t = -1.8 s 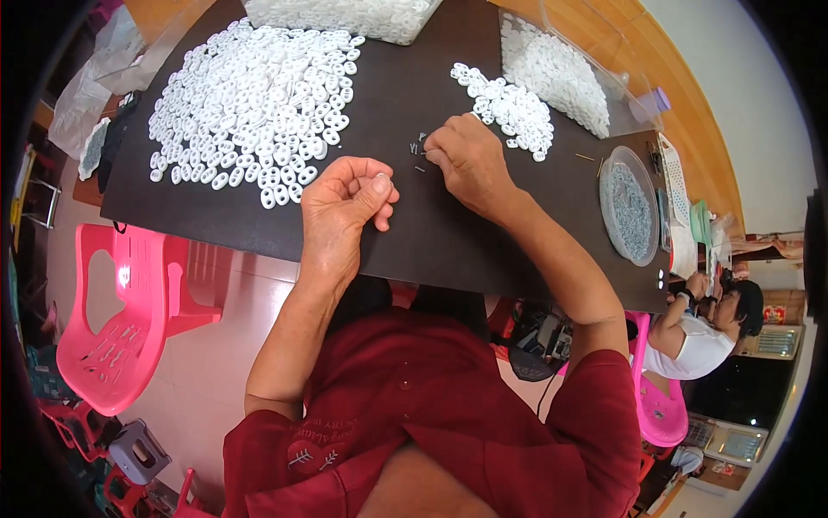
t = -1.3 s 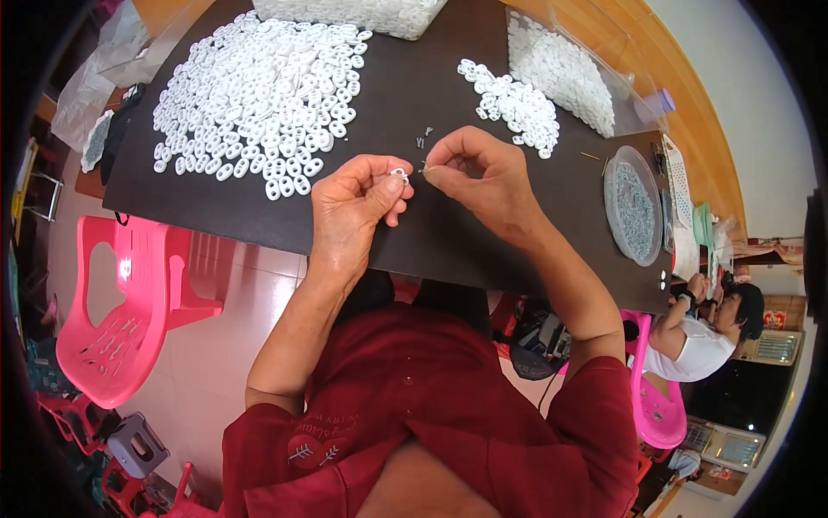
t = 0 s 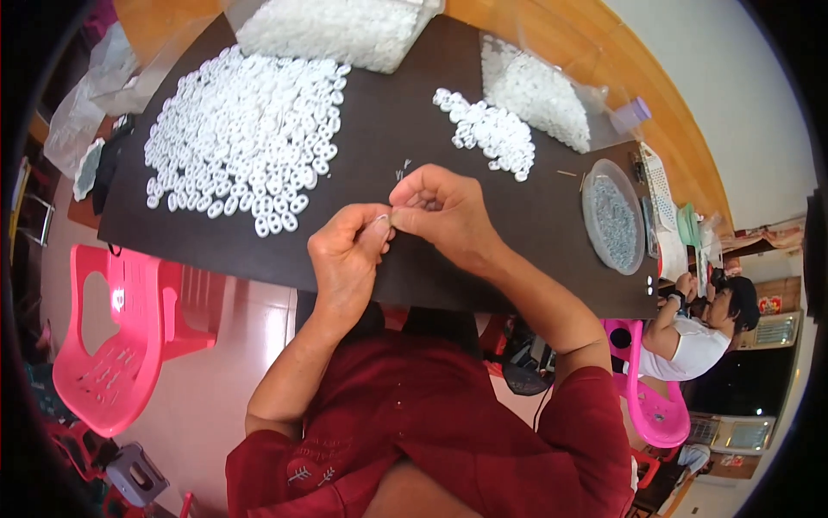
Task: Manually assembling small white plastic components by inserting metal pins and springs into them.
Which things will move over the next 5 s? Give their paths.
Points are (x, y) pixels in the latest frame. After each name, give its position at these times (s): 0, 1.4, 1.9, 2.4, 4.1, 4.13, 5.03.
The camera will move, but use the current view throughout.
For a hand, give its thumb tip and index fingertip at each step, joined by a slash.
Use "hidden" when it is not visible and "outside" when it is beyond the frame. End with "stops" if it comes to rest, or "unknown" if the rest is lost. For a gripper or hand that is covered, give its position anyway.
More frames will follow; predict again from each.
white oval plastic piece: hidden (426, 113) (416, 134) (414, 195) (397, 208) stops
left hand: (384, 221)/(389, 216) (386, 212)/(388, 205) (381, 209)/(387, 202) (387, 207)/(388, 195) stops
right hand: (396, 215)/(397, 200) (435, 110)/(433, 107) (424, 141)/(424, 131) (420, 195)/(410, 185) (411, 209)/(402, 200) (411, 210)/(402, 201) (406, 227)/(403, 197)

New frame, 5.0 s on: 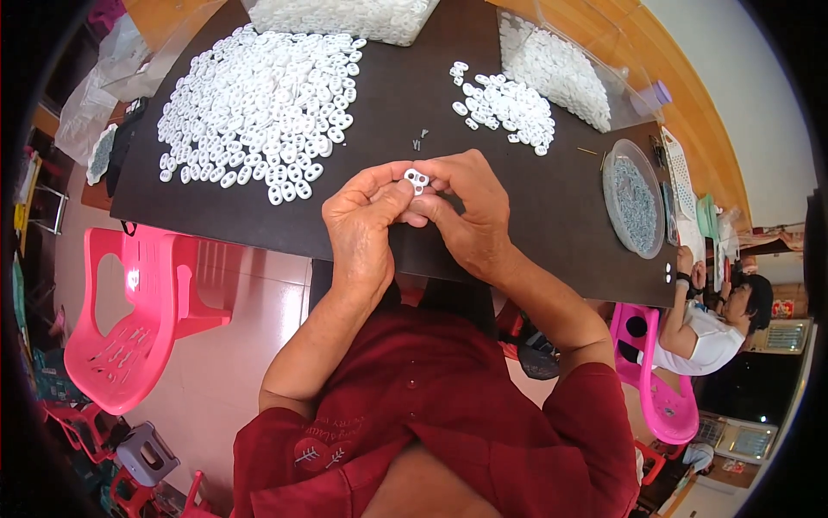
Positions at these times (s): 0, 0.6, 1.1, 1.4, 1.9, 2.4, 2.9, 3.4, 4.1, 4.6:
white oval plastic piece: (417, 188) (417, 192) (404, 198) (402, 201) (405, 198) (401, 202) (403, 190) (612, 51) hidden hidden
white oval plastic piece: (417, 177) (418, 182) (403, 190) (402, 192) (405, 194) (400, 199) (403, 187) (612, 51) hidden hidden
left hand: (401, 179)/(410, 167) (405, 183)/(410, 167) (384, 193)/(395, 176) (381, 194)/(390, 177) (384, 196)/(396, 180) (377, 198)/(389, 189) (383, 190)/(393, 171) (400, 178)/(403, 163) (388, 175)/(395, 166) (390, 173)/(395, 164)
right hand: (423, 196)/(419, 165) (419, 204)/(420, 170) (405, 205)/(408, 177) (403, 210)/(407, 178) (404, 202)/(412, 179) (400, 205)/(407, 184) (407, 195)/(414, 178) (624, 42)/(626, 35) (468, 119)/(468, 115) (423, 169)/(428, 165)

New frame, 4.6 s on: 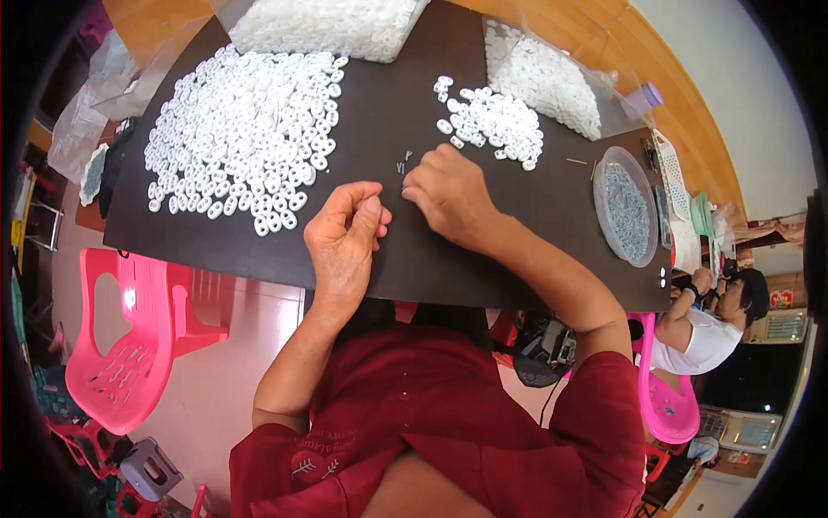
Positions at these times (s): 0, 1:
left hand: (376, 199)/(381, 189) (452, 139)/(457, 139)
right hand: (411, 191)/(415, 187) (497, 199)/(501, 190)

